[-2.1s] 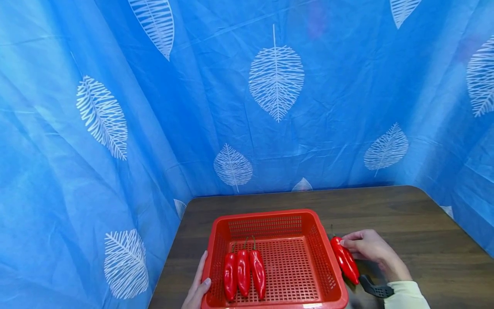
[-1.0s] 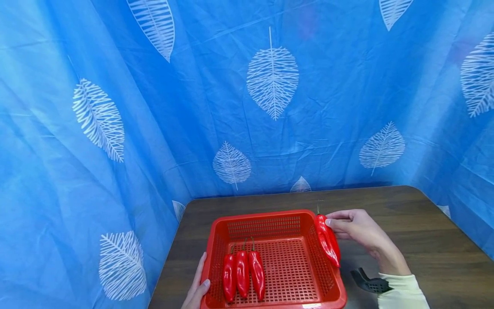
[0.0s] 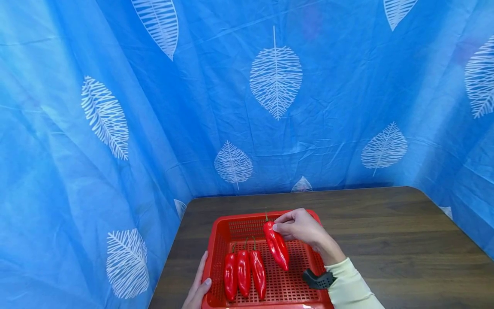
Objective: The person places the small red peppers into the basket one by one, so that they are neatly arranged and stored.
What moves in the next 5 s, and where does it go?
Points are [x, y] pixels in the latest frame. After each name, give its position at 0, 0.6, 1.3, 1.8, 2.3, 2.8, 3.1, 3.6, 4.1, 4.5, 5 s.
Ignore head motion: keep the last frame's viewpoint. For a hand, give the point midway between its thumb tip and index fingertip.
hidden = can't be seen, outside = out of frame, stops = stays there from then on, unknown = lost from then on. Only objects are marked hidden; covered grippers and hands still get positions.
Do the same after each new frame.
small red pepper: [276, 245] [268, 258] [273, 268] stops
right hand: [275, 228] [268, 244] [270, 253] [271, 257] [271, 249] [285, 232] [305, 220] [334, 224] [347, 233] [340, 236] [328, 237]

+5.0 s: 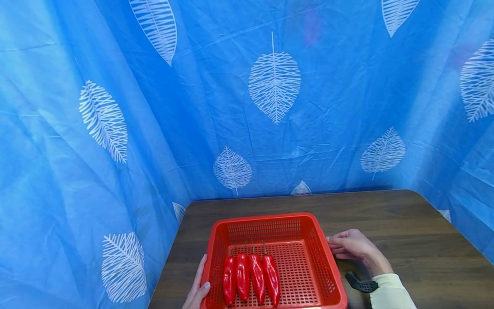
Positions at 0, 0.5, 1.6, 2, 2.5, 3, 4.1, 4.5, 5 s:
small red pepper: hidden hidden hidden hidden [338, 256] [349, 252] [322, 244] [301, 246] [285, 250]
right hand: [329, 242] [326, 244] [323, 249] [323, 249] [340, 247] [354, 243] [325, 233] [304, 236] [286, 241]

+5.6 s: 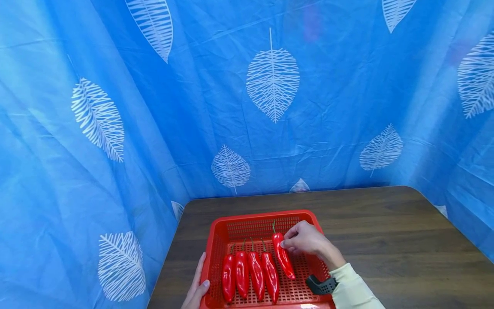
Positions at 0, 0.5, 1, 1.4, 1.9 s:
small red pepper: [283, 255] [285, 268] [285, 276] stops
right hand: [284, 246] [286, 259] [286, 265] [286, 263] [286, 243]

